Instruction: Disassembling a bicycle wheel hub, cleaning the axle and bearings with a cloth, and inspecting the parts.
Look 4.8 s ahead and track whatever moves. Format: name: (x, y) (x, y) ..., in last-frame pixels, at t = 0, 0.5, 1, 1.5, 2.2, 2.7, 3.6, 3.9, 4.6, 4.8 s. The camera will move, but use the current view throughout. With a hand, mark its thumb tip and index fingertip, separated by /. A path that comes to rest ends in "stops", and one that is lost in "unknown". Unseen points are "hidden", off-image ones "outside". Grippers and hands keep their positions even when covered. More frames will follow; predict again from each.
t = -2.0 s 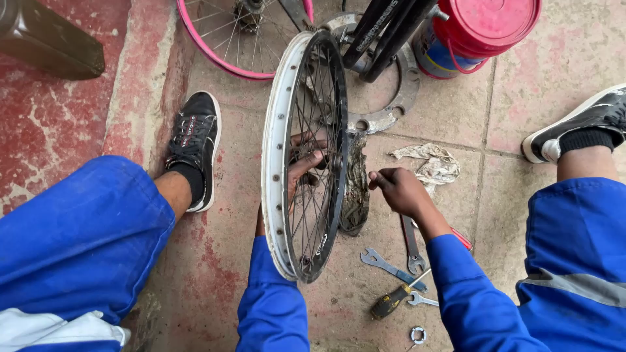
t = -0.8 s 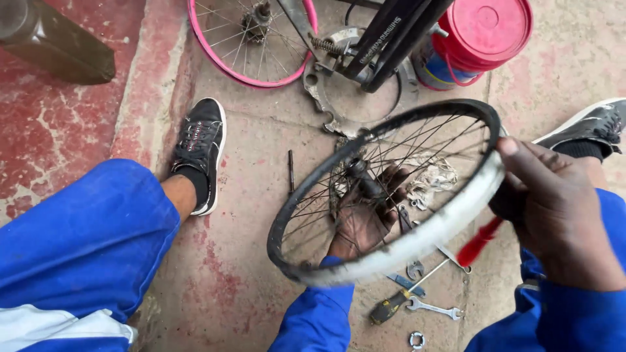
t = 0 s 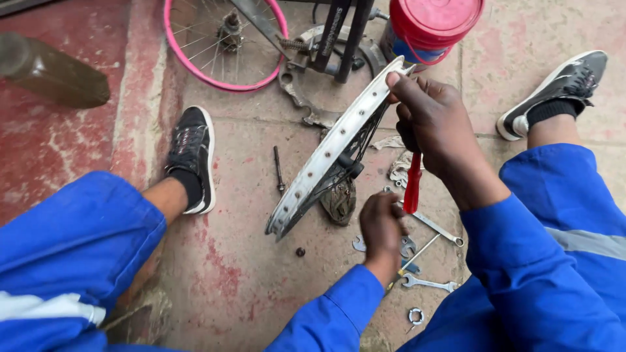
black and white bicycle wheel: (340, 156) (324, 124) (309, 140) (306, 137) (314, 143) (316, 143) (306, 143) (303, 141) (294, 143) (293, 143)
red-handled screwdriver: (414, 178) (443, 215) (428, 199) (417, 186) (431, 184) (352, 172) (420, 198) (430, 213) (412, 208) (411, 205)
left hand: (381, 193)/(396, 199) (305, 79)/(291, 55) (279, 129)/(263, 85) (263, 107)/(246, 81) (282, 97)/(265, 86) (285, 104)/(270, 88) (269, 98)/(254, 70) (270, 98)/(255, 80) (267, 105)/(250, 91) (267, 104)/(249, 90)
right hand: (392, 76)/(394, 99) (406, 137)/(409, 130) (363, 177)/(364, 177) (373, 164)/(371, 156) (379, 164)/(370, 160) (364, 176)/(357, 179) (356, 188)/(361, 188) (363, 184)/(358, 186) (344, 194)/(357, 207) (340, 194)/(352, 200)

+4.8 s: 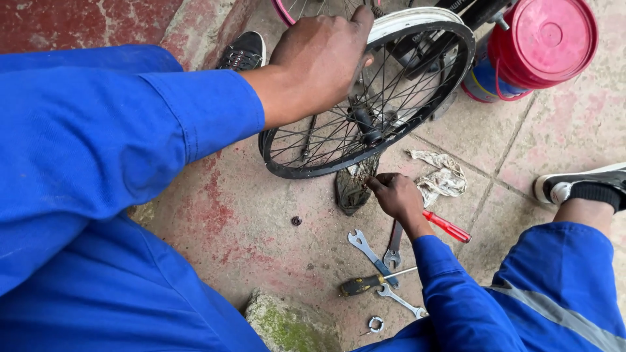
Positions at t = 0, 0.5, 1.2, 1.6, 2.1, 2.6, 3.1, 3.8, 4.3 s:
red-handled screwdriver: (432, 218) (440, 232) (403, 223) (398, 219) (388, 214) (378, 207) (365, 199) stops
left hand: (361, 49)/(351, 25) (360, 50)/(351, 28) (362, 51)/(351, 31) (362, 50)/(352, 26) (331, 37)/(331, 20) (343, 37)/(340, 18) (347, 35)/(349, 13) (343, 39)/(344, 6) (342, 38)/(335, 11)
right hand: (368, 178)/(374, 188) (367, 178)/(367, 177) (372, 180)/(372, 182) (363, 179)/(365, 172) (371, 155)/(371, 150) (365, 156)/(373, 131) (366, 151)/(368, 132) stops

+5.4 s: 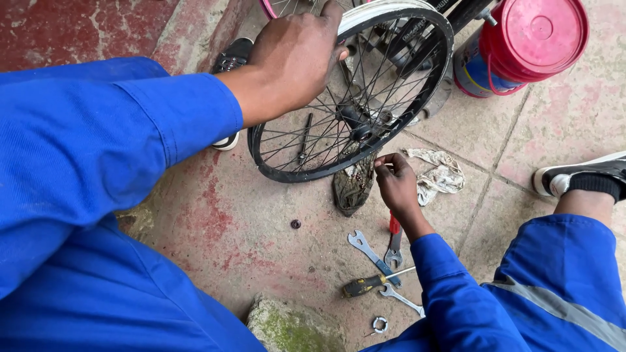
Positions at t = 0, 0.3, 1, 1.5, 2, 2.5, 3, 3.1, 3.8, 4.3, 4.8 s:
black and white bicycle wheel: (351, 102) (356, 103) outside (177, 13) (206, 49) (181, 70) (184, 81) stops
red-handled screwdriver: (394, 219) (396, 223) (376, 260) (326, 263) (327, 264) (321, 267) stops
dark greasy rag: (353, 184) (353, 184) (353, 184) (353, 184) (353, 184) (353, 184) (353, 184) (358, 154) (352, 154) (340, 144) (328, 144)
small steel ball bearings: hidden hidden hidden hidden (359, 167) (359, 167) (359, 167) (359, 167) hidden hidden (332, 189)
left hand: (337, 42)/(325, 21) (350, 54)/(355, 26) outside outside outside (82, 38)/(97, 33) (301, 143)/(308, 143) (315, 172)/(324, 169) (319, 216)/(320, 212) (307, 200)/(310, 206) (304, 201)/(306, 197)
right hand: (379, 163)/(376, 164) (389, 155)/(387, 162) (385, 178)/(377, 188) (328, 199)/(322, 218) (325, 222)/(343, 203) (377, 200)/(379, 208) (373, 188)/(373, 180) (375, 189)/(376, 184) (367, 191)/(375, 194) (350, 183)/(349, 185) (347, 188)/(345, 180)

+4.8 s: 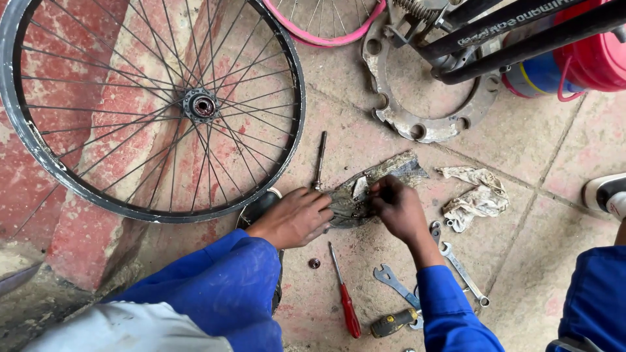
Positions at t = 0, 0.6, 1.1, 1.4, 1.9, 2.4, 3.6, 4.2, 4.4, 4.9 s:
dark greasy rag: (370, 190) (372, 191) (373, 191) (374, 192) (372, 191) (361, 201) (368, 195) (368, 197) (363, 201) (362, 209)
left hand: (324, 223)/(325, 216) (326, 222)/(332, 212) (328, 216)/(330, 210) (329, 219)/(330, 213) (331, 219)/(332, 211) (329, 219)/(332, 215) (333, 217)/(332, 215) (326, 216)/(332, 213) (326, 214)/(334, 211) (319, 201)/(325, 197)
right hand: (371, 203)/(368, 194) (368, 221)/(367, 216) (368, 224)/(369, 219) (362, 227)/(361, 217) (366, 224)/(364, 216) (357, 184)/(361, 176) (386, 204)/(380, 193) (398, 183)/(410, 168) (391, 182)/(396, 173) (400, 199)/(402, 198)

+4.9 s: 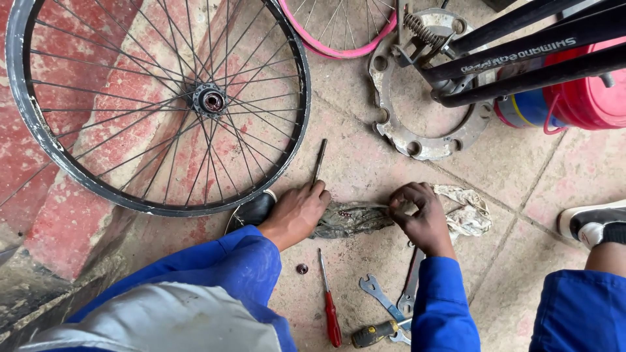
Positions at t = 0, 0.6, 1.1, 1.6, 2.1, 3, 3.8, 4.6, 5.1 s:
dark greasy rag: (356, 218) (351, 217) (357, 209) (388, 178) hidden outside outside outside outside
left hand: (311, 206)/(318, 204) (326, 228)/(334, 212) (328, 209)/(329, 205) (319, 175)/(348, 147) unknown
right hand: (390, 212)/(393, 211) (377, 217)/(376, 214) (382, 205)/(385, 201) (447, 217)/(449, 198) unknown

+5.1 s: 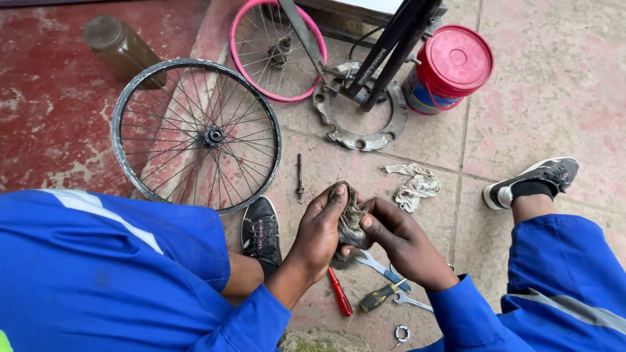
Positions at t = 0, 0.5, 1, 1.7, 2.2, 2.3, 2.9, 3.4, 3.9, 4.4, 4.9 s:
dark greasy rag: (352, 223) (367, 218) (387, 218) (378, 228) (379, 225) (377, 226) (373, 222) (374, 227) stops
small steel ball bearings: hidden hidden (378, 218) (372, 226) (373, 226) (373, 227) (369, 225) (365, 229) (364, 233) (364, 234) (370, 237)
left hand: (340, 184)/(357, 200) (341, 191)/(361, 189) (350, 216)/(375, 198) (359, 227)/(341, 211) (342, 219)/(340, 213) (342, 218)/(341, 211) (357, 217)/(354, 217) (350, 208)/(354, 228) (350, 226)/(360, 224) (346, 222)/(344, 234) (354, 232)/(344, 232)
right hand: (362, 218)/(357, 225) (383, 213)/(378, 216) (412, 204)/(412, 200) (390, 234)/(397, 229) (393, 229)/(394, 228) (388, 230)/(391, 232) (381, 234)/(391, 236) (381, 226)/(388, 237) (386, 231)/(378, 236) (387, 229)/(385, 238) (385, 230)/(390, 243)

